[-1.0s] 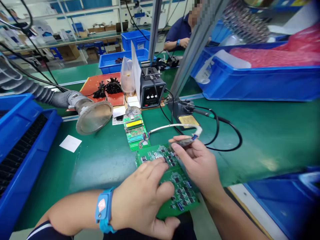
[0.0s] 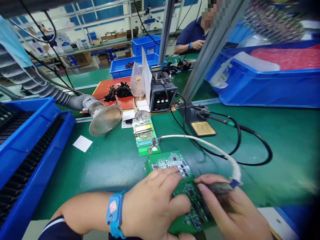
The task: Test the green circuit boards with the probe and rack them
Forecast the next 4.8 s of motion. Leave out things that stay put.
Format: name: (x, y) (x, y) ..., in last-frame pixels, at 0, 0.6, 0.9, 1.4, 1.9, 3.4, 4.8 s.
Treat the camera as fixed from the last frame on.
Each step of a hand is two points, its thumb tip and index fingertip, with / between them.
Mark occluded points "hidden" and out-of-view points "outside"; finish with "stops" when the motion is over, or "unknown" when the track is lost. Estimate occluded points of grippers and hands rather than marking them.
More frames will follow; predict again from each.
test probe with white cable: (219, 188) (219, 188) (219, 188) (220, 187) (219, 187) (193, 148) (193, 151)
left hand: outside/(183, 204) outside/(194, 227) outside/(196, 225) outside/(193, 199) outside/(175, 163) outside/(181, 174) outside/(201, 220)
right hand: (200, 185)/(200, 182) (202, 187)/(200, 181) (202, 187)/(201, 181) (203, 187)/(201, 181) (201, 187)/(199, 182) (182, 151)/(181, 145) (181, 152)/(180, 150)

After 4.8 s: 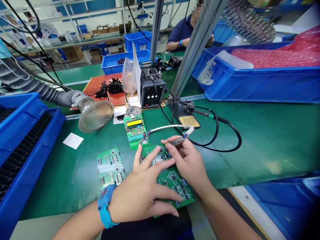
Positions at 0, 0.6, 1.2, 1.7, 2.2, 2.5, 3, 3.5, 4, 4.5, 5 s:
test probe with white cable: (178, 141) (178, 142) (178, 141) (196, 164) (195, 167) (195, 169) (195, 169) (195, 169) (196, 169) (196, 169) (206, 162)
left hand: (181, 218)/(182, 200) (181, 216)/(168, 198) (179, 210)/(166, 198) (174, 205)/(167, 197) (174, 206)/(167, 197) (177, 209)/(167, 196) (172, 203)/(164, 165) (189, 230)/(159, 153) (194, 232)/(159, 152) (196, 235)/(162, 154) (175, 225)/(159, 155)
right hand: (167, 143)/(167, 141) (167, 143)/(167, 141) (167, 143)/(167, 141) (183, 163)/(180, 156) (183, 170)/(180, 165) (181, 169)/(181, 168) (184, 172)/(180, 167) (184, 172)/(180, 167) (184, 171)/(181, 167) (183, 171)/(180, 167) (191, 161)/(187, 157)

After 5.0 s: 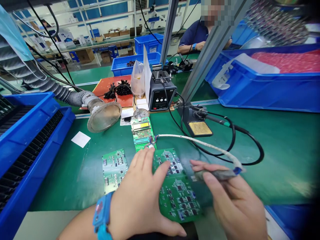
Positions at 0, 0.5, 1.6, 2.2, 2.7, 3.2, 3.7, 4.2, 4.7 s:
test probe with white cable: (220, 175) (188, 148) (184, 149) (184, 149) (184, 149) (184, 149) (206, 172) (203, 179) (203, 181)
green circuit board: (173, 185) (118, 170) (115, 172) stops
left hand: outside/(166, 162) (118, 192)/(117, 158) (186, 236)/(171, 172) (183, 236)/(185, 198) (181, 234)/(184, 206) (185, 232)/(182, 206) (182, 231)/(181, 207) (185, 233)/(181, 208) (186, 234)/(182, 206)
right hand: (202, 172)/(198, 167) (177, 149)/(176, 145) (174, 151)/(173, 148) (174, 151)/(173, 148) (174, 151)/(173, 148) (173, 151)/(173, 148) (191, 170)/(187, 164) (191, 181)/(187, 175) (188, 179)/(188, 179)

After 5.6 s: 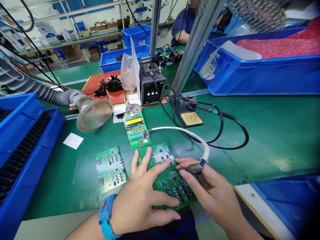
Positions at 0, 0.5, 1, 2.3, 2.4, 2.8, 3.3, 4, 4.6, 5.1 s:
test probe with white cable: (194, 168) (193, 168) (193, 168) (177, 140) (177, 141) stops
green circuit board: (164, 178) (164, 178) (164, 178) (112, 171) (110, 170) stops
left hand: (175, 212)/(179, 204) (176, 217)/(175, 187) (193, 234)/(159, 154) (133, 186)/(123, 149) (158, 203)/(145, 153) (178, 216)/(164, 161) (178, 215)/(165, 163) (178, 214)/(164, 164) (176, 211)/(174, 182) (175, 212)/(171, 194)
right hand: (182, 172)/(179, 167) (182, 171)/(178, 168) (182, 173)/(180, 168) (167, 143)/(167, 140) (167, 143)/(166, 140) (167, 144)/(166, 140) (166, 144)/(165, 142) stops

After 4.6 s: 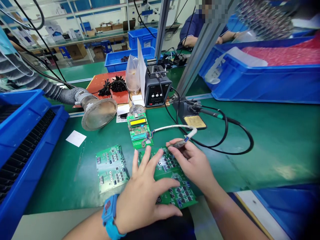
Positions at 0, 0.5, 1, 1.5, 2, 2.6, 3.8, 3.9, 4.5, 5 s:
test probe with white cable: (179, 143) (179, 144) (179, 144) (194, 155) (199, 170) (197, 170) stops
left hand: (178, 214)/(177, 185) (177, 214)/(174, 196) (178, 215)/(167, 196) (182, 218)/(175, 182) (182, 219)/(175, 184) (183, 218)/(175, 183) (180, 216)/(174, 175) (178, 217)/(173, 170) (192, 233)/(162, 155) (191, 228)/(162, 153)
right hand: (170, 147)/(168, 144) (170, 147)/(168, 144) (170, 147)/(169, 144) (182, 155)/(179, 151) (187, 171)/(183, 165) (185, 173)/(182, 168) stops

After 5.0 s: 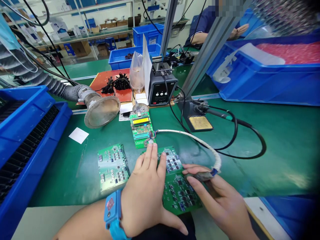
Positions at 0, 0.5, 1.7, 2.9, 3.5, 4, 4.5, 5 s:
test probe with white cable: (202, 176) (215, 175) (181, 146) (180, 146) (180, 146) (181, 146) (200, 173) (198, 176)
green circuit board: (172, 181) (169, 179) (114, 170) stops
left hand: (194, 233)/(166, 154) (180, 234)/(161, 153) (179, 216)/(170, 167) (178, 213)/(168, 173) (177, 210)/(182, 206) (182, 217)/(176, 194) (182, 233)/(173, 186) (183, 233)/(174, 187)
right hand: (189, 177)/(187, 172) (198, 173)/(194, 167) (171, 147)/(171, 147) (171, 149)/(170, 147) (171, 148)/(170, 146) (172, 148)/(171, 145) (189, 175)/(186, 170) (187, 176)/(186, 175)

